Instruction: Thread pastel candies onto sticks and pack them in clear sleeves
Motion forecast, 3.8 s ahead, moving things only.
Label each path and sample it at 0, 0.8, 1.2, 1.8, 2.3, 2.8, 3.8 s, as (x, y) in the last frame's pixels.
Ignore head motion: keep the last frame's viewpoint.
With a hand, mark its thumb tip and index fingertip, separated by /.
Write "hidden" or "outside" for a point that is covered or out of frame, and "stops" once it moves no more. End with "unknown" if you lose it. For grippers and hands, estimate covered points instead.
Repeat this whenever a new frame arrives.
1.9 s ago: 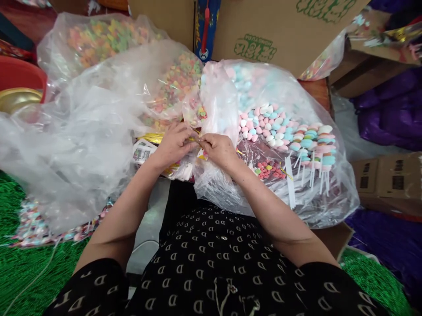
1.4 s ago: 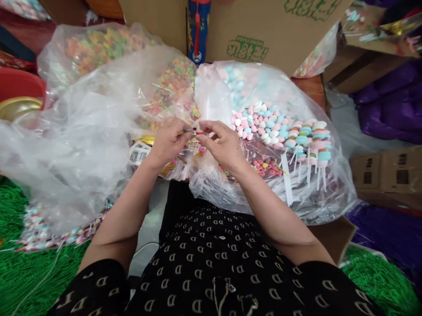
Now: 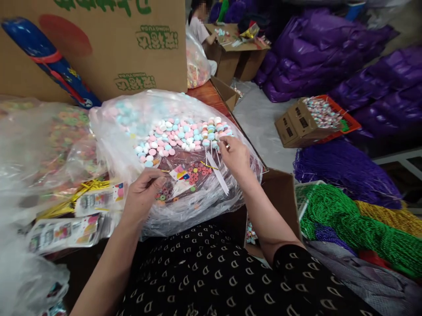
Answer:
pastel candy skewer with white top: (224, 130) (230, 136) (197, 169) (203, 169) (207, 175) (219, 155) (169, 164)
clear printed candy sleeve: (170, 176) (146, 174) (155, 175) (167, 177) (172, 180) (176, 179) (178, 187)
left hand: (165, 178)/(166, 178) (142, 181)/(139, 180) (152, 180)/(152, 179) (161, 180)/(164, 179) (167, 182)/(168, 183) (172, 180)/(171, 183) (179, 182)/(179, 186)
right hand: (218, 144)/(216, 141) (235, 140)/(232, 141) (217, 172)/(217, 175) (222, 172)/(223, 174) (226, 175)/(226, 176) (228, 172)/(227, 169) (186, 180)/(188, 178)

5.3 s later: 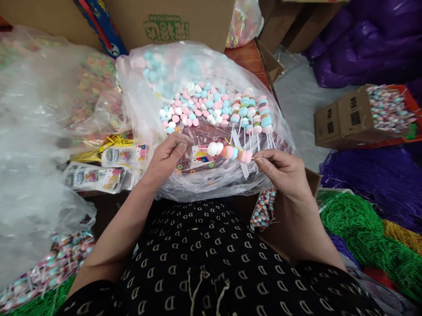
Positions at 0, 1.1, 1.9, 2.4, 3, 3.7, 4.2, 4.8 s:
pastel candy skewer with white top: (229, 152) (220, 162) (205, 144) (197, 144) (192, 141) (184, 141) (185, 139) (189, 147)
clear printed candy sleeve: (194, 151) (194, 157) (181, 143) (170, 131) (168, 120) (158, 116) (155, 113) (168, 137)
left hand: (187, 144)/(190, 150) (193, 154)/(196, 155) unknown
right hand: (251, 161)/(251, 161) (242, 165)/(242, 170) (225, 159)/(226, 158) (217, 159)/(213, 164) (207, 156)/(203, 165) (204, 155)/(199, 163) (201, 158)/(199, 161) (211, 159)/(209, 166)

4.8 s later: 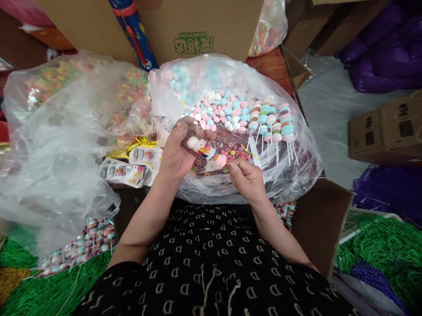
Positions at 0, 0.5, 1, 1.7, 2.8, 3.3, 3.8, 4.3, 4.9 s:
pastel candy skewer with white top: (207, 151) (209, 150) (202, 151) (203, 150) (199, 152) (202, 152) (205, 151) (200, 147) (198, 132)
clear printed candy sleeve: (189, 140) (185, 137) (180, 134) (186, 139) (184, 139) (187, 139) (189, 139) (194, 143) (195, 129)
left hand: (181, 115)/(190, 117) (173, 118)/(183, 116) (181, 118)/(193, 122) (187, 122)/(195, 119) (186, 121)/(189, 131) (192, 122)/(200, 131) (187, 124)/(200, 129) (202, 132)/(208, 142) (216, 148)/(217, 147)

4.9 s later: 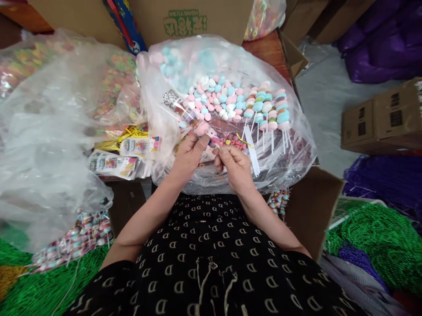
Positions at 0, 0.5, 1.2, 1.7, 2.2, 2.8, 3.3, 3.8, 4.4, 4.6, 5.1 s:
pastel candy skewer with white top: (191, 118) (181, 117) (186, 120) (221, 144) (213, 124) (205, 122) (221, 129) (217, 130) (233, 141) (229, 137) (220, 125)
clear printed candy sleeve: (187, 115) (181, 117) (186, 119) (223, 139) (213, 124) (205, 122) (221, 129) (217, 130) (233, 141) (229, 137) (220, 125)
gold twist tie: (244, 141) (244, 141) (244, 141) (244, 141) hidden hidden (221, 153) (216, 151) (220, 162) (217, 159) (215, 149)
left hand: (209, 135)/(211, 135) (203, 137)/(202, 148) (203, 127)/(203, 145) (224, 163)/(215, 177) (210, 144)/(206, 154) (207, 137)/(205, 151) (221, 150)/(216, 157) unknown
right hand: (221, 148)/(214, 154) (208, 147)/(200, 133) (202, 156)/(200, 164) (220, 151)/(209, 147) (228, 137)/(227, 136) (250, 142)/(247, 144) (225, 155)/(224, 158) (219, 154)/(217, 156) (218, 161)/(212, 159) (217, 156)/(218, 158) (213, 148)/(212, 154)

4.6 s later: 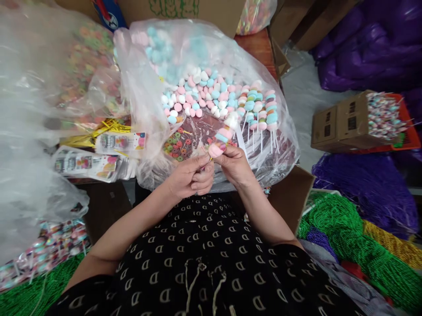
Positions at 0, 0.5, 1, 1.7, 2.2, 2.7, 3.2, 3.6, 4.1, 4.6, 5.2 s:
pastel candy skewer with white top: (224, 137) (213, 123) (200, 118) (185, 168) (198, 144) (309, 175) hidden hidden hidden hidden hidden
clear printed candy sleeve: (224, 137) (213, 123) (200, 118) (185, 168) (198, 141) (309, 175) hidden hidden hidden hidden hidden
gold twist tie: (210, 159) (207, 149) (205, 147) (206, 158) (207, 166) hidden hidden hidden hidden hidden hidden
clear printed candy sleeve: (121, 141) (121, 141) (121, 141) (121, 141) (121, 141) (121, 141) (121, 141) (122, 144) (124, 135) (151, 128) (182, 145)
left hand: (214, 150)/(205, 172) (204, 140)/(201, 156) (201, 136)/(205, 135) (163, 116)/(181, 154) (203, 154)/(196, 155) (203, 147)/(206, 131) (106, 129)/(106, 118) (111, 145)/(113, 139) (127, 134)/(131, 137) (150, 132)/(151, 136) (178, 150)/(171, 159)
right hand: (211, 157)/(211, 158) (206, 148)/(205, 154) (208, 150)/(207, 154) (205, 150)/(204, 154) (205, 164)/(207, 167) (306, 191)/(303, 194) (318, 178)/(331, 174) unknown

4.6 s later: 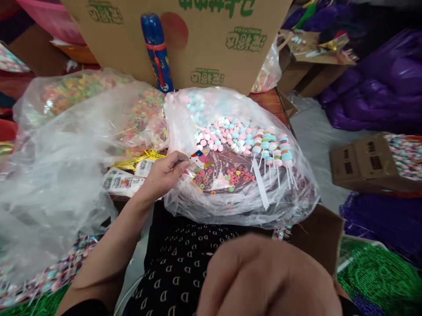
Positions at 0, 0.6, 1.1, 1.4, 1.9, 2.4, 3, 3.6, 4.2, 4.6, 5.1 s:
clear printed candy sleeve: (191, 162) (212, 176) (215, 178) (223, 181) (227, 179) (221, 165) (203, 149) (225, 154) (207, 152) (208, 163) (215, 176)
pastel candy skewer with blue base: (265, 145) (265, 145) (265, 145) (265, 145) (265, 145) (265, 145) (266, 147) (222, 175) (226, 172) (247, 171) (250, 187)
left hand: (187, 164)/(186, 166) (209, 180)/(200, 187) (213, 178)/(209, 181) (225, 187)/(221, 186) (226, 170)/(220, 174) (219, 162)/(209, 164) (205, 150)/(195, 159) (210, 155)/(212, 162) (199, 152)/(197, 161) (198, 159)/(195, 165) (207, 169)/(209, 172)

